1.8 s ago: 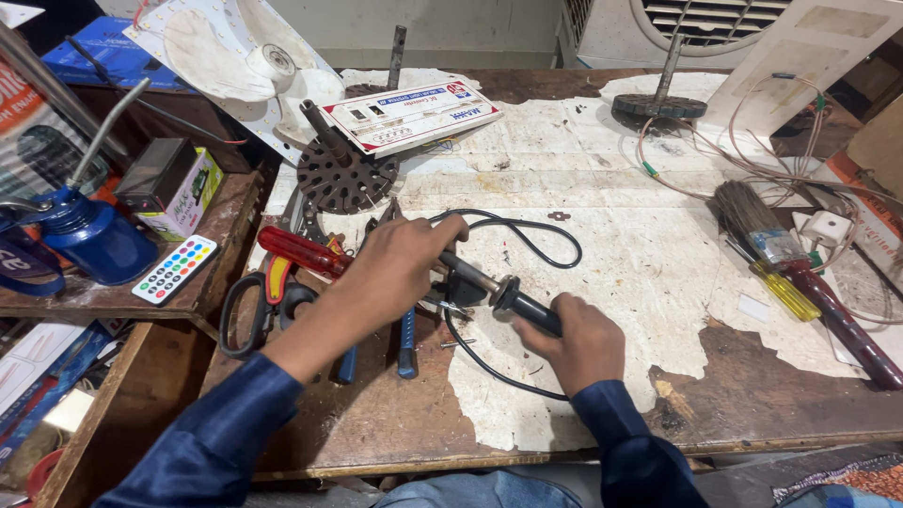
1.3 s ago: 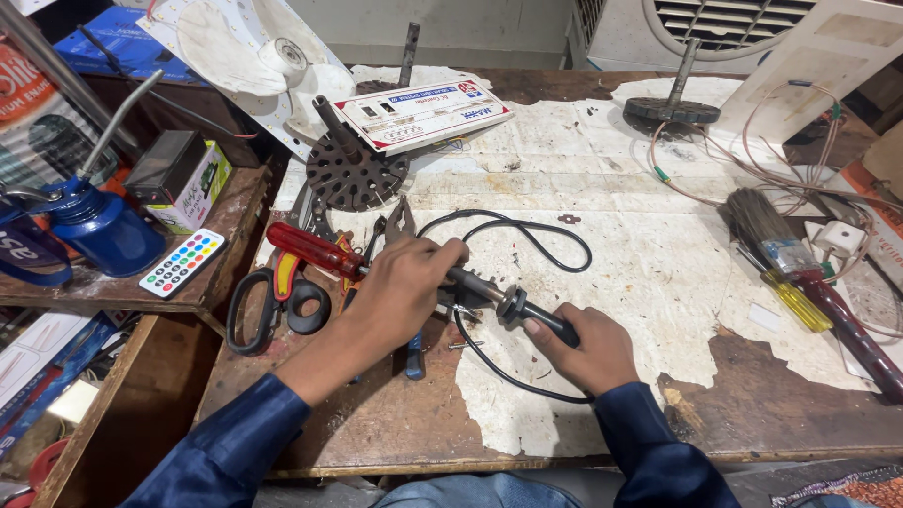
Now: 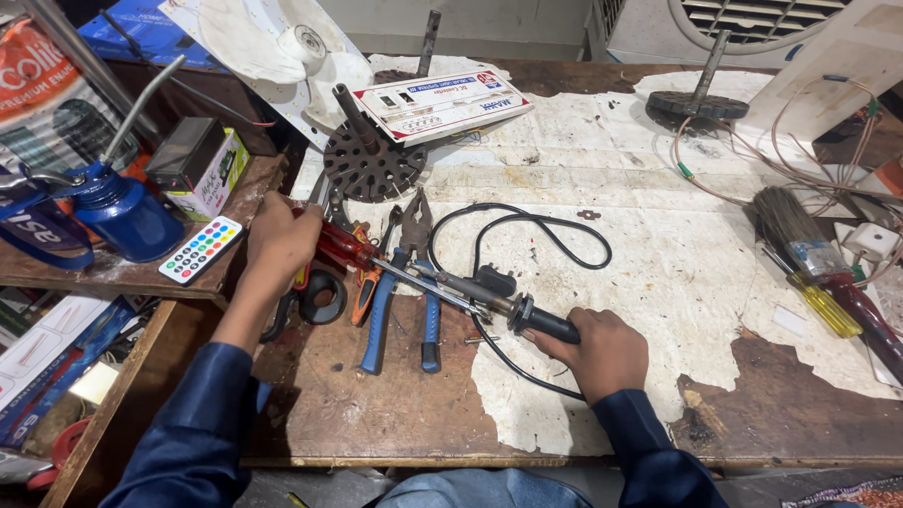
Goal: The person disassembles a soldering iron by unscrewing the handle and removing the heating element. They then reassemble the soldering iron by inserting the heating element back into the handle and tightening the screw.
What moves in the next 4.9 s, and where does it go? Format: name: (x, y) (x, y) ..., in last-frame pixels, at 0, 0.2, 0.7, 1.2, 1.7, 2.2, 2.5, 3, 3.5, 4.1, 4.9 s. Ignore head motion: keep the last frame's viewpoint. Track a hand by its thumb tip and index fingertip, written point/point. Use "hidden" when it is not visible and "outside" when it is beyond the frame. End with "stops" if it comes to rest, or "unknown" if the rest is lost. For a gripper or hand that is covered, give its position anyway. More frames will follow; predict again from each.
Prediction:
soldering iron with black handle: (518, 312) (517, 314) (515, 321) (508, 337) (514, 329) (516, 344) (516, 340) (514, 340) (502, 346) stops
red-handled screwdriver: (364, 257) (354, 265) (345, 246) (299, 227) (350, 243) (355, 261) (362, 266) (361, 266) (334, 265) (344, 262) (342, 269)
left hand: (313, 207)/(289, 209) (294, 207)/(302, 206) (251, 178)/(262, 183) (134, 128)/(162, 142) (236, 159)/(255, 173) (246, 196)/(266, 205) (260, 207)/(282, 214) (261, 207)/(280, 216) (226, 203)/(248, 209) (237, 201)/(256, 207) (237, 210)/(256, 215)
right hand: (529, 336)/(575, 340) (528, 337)/(575, 342) (528, 347)/(576, 353) (524, 368)/(575, 372) (528, 356)/(578, 360) (528, 371)/(580, 375) (529, 367)/(580, 371) (528, 368)/(579, 372) (516, 373)/(567, 379) stops

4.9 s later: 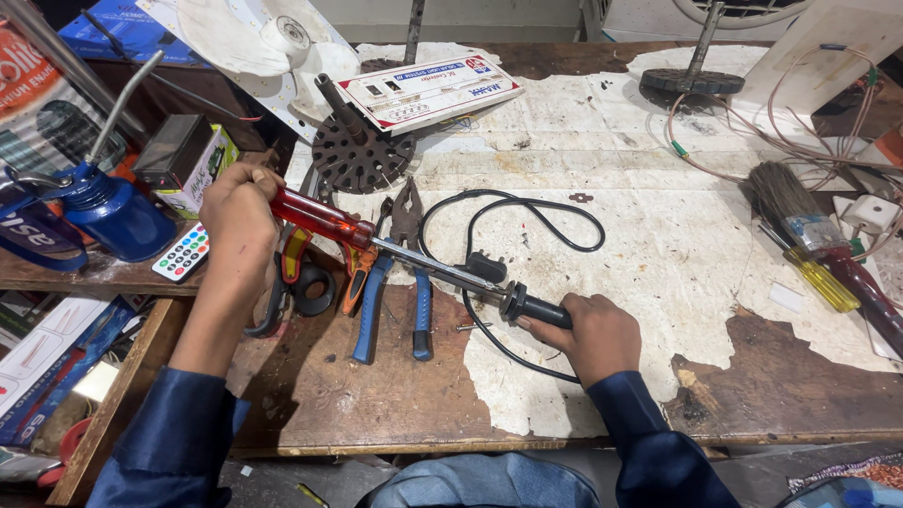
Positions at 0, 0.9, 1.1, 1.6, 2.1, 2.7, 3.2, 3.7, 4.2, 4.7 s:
soldering iron with black handle: (511, 301) (490, 307) (483, 305) (466, 302) (460, 299) (450, 295) (450, 293) (444, 296) (432, 305) (432, 299)
red-handled screwdriver: (361, 234) (342, 235) (332, 239) (310, 240) (297, 234) (289, 232) (287, 233) (273, 231) (264, 247) (273, 233)
left hand: (263, 183)/(281, 186) (260, 191)/(262, 181) (247, 199)/(245, 189) (237, 192)/(232, 192) (210, 204)/(207, 192) (209, 192)/(193, 182) (211, 188)/(195, 186) (194, 184)/(176, 182) (191, 192)/(175, 193) (194, 186)/(195, 169)
right hand: (525, 325)/(568, 323) (508, 328)/(544, 328) (504, 331)/(536, 325) (486, 327)/(516, 320) (479, 324)/(507, 320) (468, 318)/(496, 316) (468, 316)/(499, 318) (460, 317)/(489, 317) (452, 325)/(483, 323) (451, 323)/(480, 316)

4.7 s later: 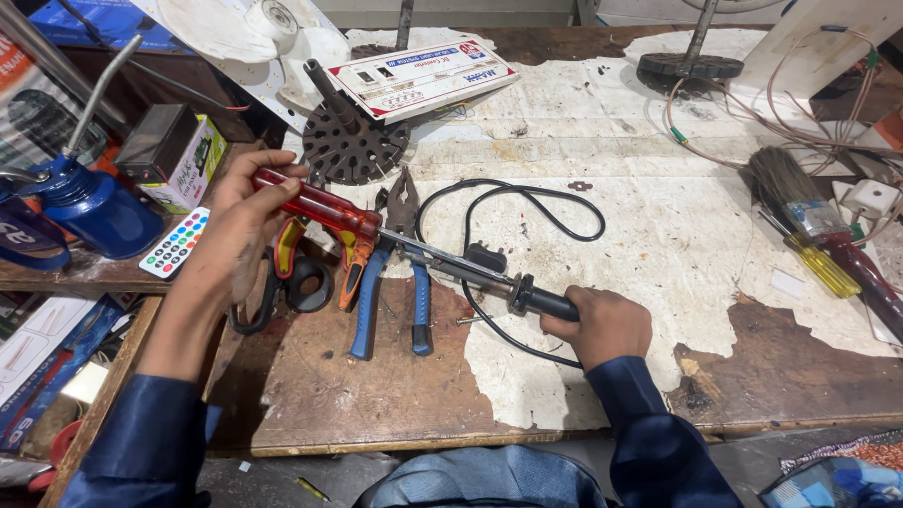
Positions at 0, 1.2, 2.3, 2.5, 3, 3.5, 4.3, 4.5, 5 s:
red-handled screwdriver: (368, 226) (367, 224) (352, 236) stops
left hand: (294, 176)/(291, 158) (287, 183)/(286, 183) (290, 189)/(276, 187) (272, 182)/(279, 190) (279, 186)/(276, 192) (284, 201)/(271, 165) (271, 183)/(272, 183) (280, 194)/(273, 180) (287, 197)/(269, 182)

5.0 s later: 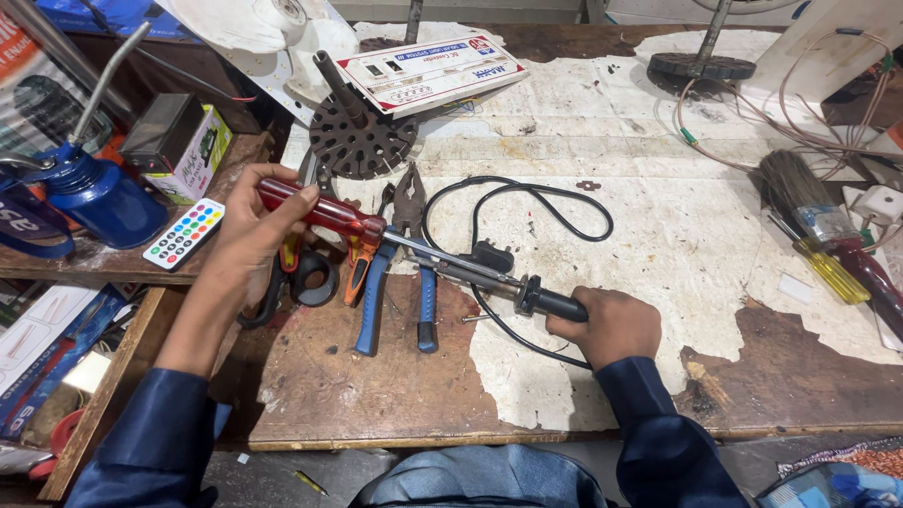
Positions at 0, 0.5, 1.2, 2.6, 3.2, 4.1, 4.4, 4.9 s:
left hand: (316, 192)/(297, 177) (310, 188)/(303, 173) (285, 172)/(298, 168) (305, 183)/(297, 176) (308, 172)/(300, 169) (308, 174)/(296, 159) (308, 187)/(305, 157) (314, 183)/(313, 163)

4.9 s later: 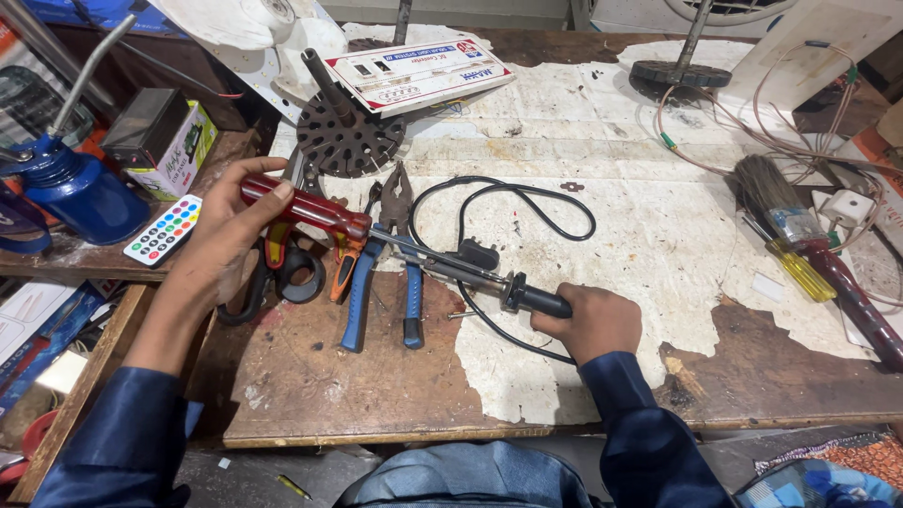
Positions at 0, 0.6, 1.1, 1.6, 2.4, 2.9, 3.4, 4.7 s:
red-handled screwdriver: (358, 227) (357, 223) (352, 225) (355, 219) (358, 222) (352, 225) (350, 231) (337, 230)
left hand: (286, 189)/(284, 170) (286, 173)/(278, 161) (277, 168)/(270, 155) (268, 184)/(263, 135) (279, 183)/(270, 155) (273, 174)/(268, 160) (279, 180)/(274, 174) (395, 223)/(406, 205)

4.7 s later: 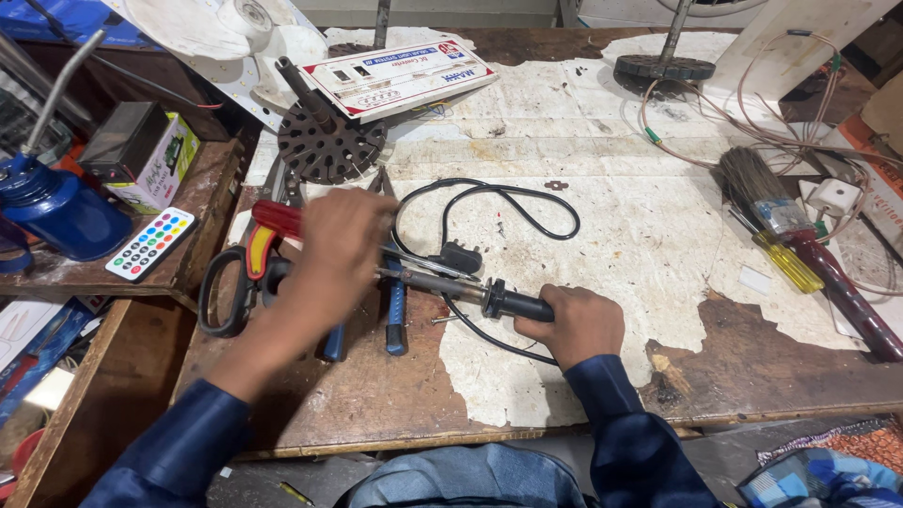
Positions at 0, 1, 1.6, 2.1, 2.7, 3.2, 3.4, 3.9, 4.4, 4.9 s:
soldering iron with black handle: (492, 298) (484, 297) (484, 297) (482, 298) (488, 303) (493, 291) (491, 292) (491, 288) (487, 293) (470, 307)
left hand: (382, 228)/(392, 211) (448, 303)/(481, 260) (465, 296)/(473, 266) (465, 243)/(468, 216) (509, 229)/(514, 203) (496, 337)/(511, 314) (470, 380)/(507, 365) (493, 355)/(500, 339) (488, 368)/(493, 343) (451, 372)/(477, 346)
right hand: (515, 317)/(546, 311) (508, 318)/(540, 311) (507, 318)/(540, 311) (505, 323)/(540, 315) (511, 327)/(542, 318) (508, 320)/(535, 318) (504, 322)/(541, 325) (507, 316)/(539, 316) (500, 320)/(541, 323) (489, 338)/(535, 334)

